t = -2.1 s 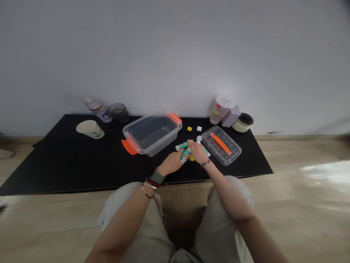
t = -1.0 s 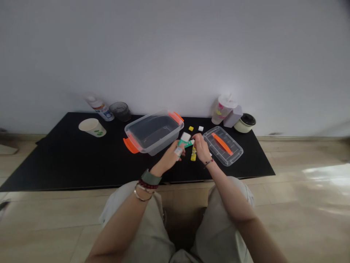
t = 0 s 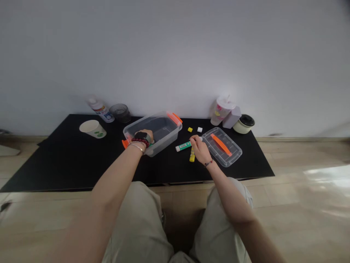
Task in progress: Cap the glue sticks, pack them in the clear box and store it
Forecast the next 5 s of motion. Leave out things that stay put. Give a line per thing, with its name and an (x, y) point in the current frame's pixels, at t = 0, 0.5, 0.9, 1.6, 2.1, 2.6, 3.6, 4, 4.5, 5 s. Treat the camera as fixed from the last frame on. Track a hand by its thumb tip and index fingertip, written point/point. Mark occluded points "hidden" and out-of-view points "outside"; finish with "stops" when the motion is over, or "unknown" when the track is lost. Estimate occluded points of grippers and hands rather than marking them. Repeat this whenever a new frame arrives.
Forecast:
green and white glue stick: (154, 135) (150, 139) (146, 143) stops
green and white glue stick: (184, 146) (184, 146) (184, 147) (180, 147) (184, 148) (184, 147) (183, 154) (183, 157) (184, 155) (184, 153)
white glue stick cap: (198, 139) (198, 139) (198, 139) (198, 139) (198, 139) (195, 138) (191, 140) (189, 148) hidden hidden
left hand: (154, 143)/(150, 142) (159, 132)/(157, 131) (181, 151)/(183, 147) (182, 152)/(181, 147) (188, 151)/(186, 150) (188, 150)/(185, 150) unknown
right hand: (191, 140)/(189, 142) (193, 138)/(193, 141) (188, 147)/(185, 142) (202, 137)/(199, 131) (201, 139)/(199, 135) (196, 140)/(195, 137) (191, 141)/(190, 137) (189, 144)/(189, 145) (188, 143)/(191, 150) (188, 141)/(189, 150)

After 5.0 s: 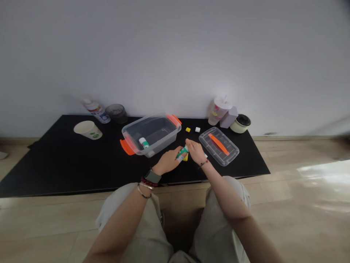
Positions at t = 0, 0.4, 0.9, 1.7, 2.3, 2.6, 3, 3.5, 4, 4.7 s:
green and white glue stick: (183, 153) (183, 153) (182, 154) (184, 155) (184, 153) (183, 148) (155, 125) (154, 142) (152, 142) (150, 141)
white glue stick cap: hidden hidden hidden hidden hidden (185, 141) (151, 116) hidden hidden (148, 137)
left hand: (187, 154)/(184, 155) (187, 155)/(184, 155) (186, 156)/(184, 155) (188, 153)/(187, 158) (185, 155)/(183, 154) (184, 149)/(186, 134) (159, 122)/(154, 114) (159, 142)/(156, 134) (157, 144)/(153, 138) (181, 153)/(180, 151)
right hand: (186, 141)/(188, 149) (187, 142)/(189, 149) (186, 143)/(189, 150) (185, 144)/(187, 150) (185, 142)/(188, 149) (188, 143)/(188, 137) (197, 136)/(193, 133) (194, 138)/(190, 136) (196, 136)/(192, 136) (182, 151)/(186, 145)

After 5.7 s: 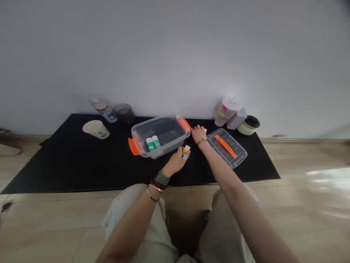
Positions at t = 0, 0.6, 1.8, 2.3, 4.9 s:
yellow glue stick: (185, 151) (191, 153) (191, 156) (193, 159) hidden
left hand: (188, 152)/(186, 152) (194, 155)/(193, 153) (191, 158)/(192, 155) (196, 159)/(194, 164) unknown
right hand: (193, 132)/(191, 132) (196, 147)/(195, 141) (193, 145)/(193, 153) (195, 147)/(191, 149) (208, 137)/(205, 140)

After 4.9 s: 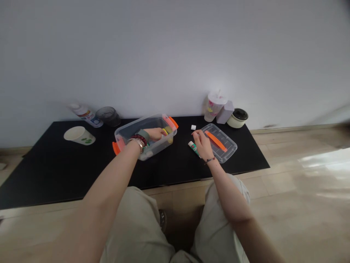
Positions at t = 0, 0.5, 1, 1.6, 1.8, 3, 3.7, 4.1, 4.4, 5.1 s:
green and white glue stick: (194, 148) (193, 147) (182, 150) (176, 152) (177, 152) (172, 163) (177, 156) (176, 158) stops
white glue stick cap: (194, 127) (194, 127) (194, 127) (192, 128) (191, 130) (182, 152) hidden hidden hidden hidden
right hand: (194, 134)/(192, 137) (192, 146)/(195, 143) (178, 148)/(180, 146) (193, 128)/(192, 123) (193, 129)/(191, 128) (179, 148)/(184, 150) (180, 144)/(185, 153) (180, 144)/(183, 153) stops

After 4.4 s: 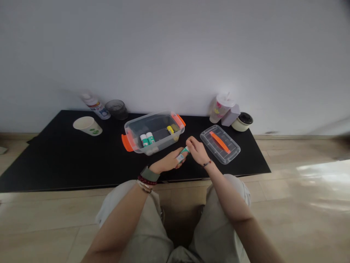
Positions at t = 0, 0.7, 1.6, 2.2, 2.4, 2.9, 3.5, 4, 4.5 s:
green and white glue stick: (183, 153) (184, 156) (184, 152) (161, 127) (159, 133) (158, 135) (153, 140) stops
white glue stick cap: hidden hidden (188, 147) (163, 118) (161, 128) (172, 134) (190, 144) stops
clear plastic box with orange latches: (154, 133) (154, 133) (154, 133) (154, 133) (154, 133) (154, 133) (154, 133) (156, 134) (168, 135)
left hand: (189, 153)/(186, 157) (190, 153)/(188, 158) (188, 153)/(186, 152) (165, 125)/(160, 125) (163, 134)/(158, 127) unknown
right hand: (186, 142)/(188, 148) (187, 143)/(189, 150) (189, 140)/(189, 147) (193, 139)/(191, 142) (192, 139)/(191, 143) (191, 139)/(191, 143) (189, 140)/(190, 145) (190, 131)/(191, 134) (195, 126)/(196, 130)

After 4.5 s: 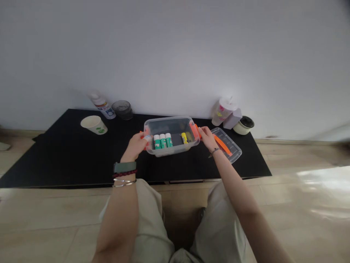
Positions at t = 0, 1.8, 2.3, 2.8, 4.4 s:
clear plastic box with orange latches: (171, 136) (185, 144) hidden hidden (188, 146)
clear lid with orange handle: (223, 146) (247, 134) (226, 128) (206, 130) (189, 140)
left hand: (152, 138)/(154, 137) (165, 138)/(164, 143) unknown
right hand: (198, 128)/(199, 132) (237, 135)/(236, 125) (219, 137)/(217, 123) (209, 137)/(209, 130) (218, 138)/(207, 135)

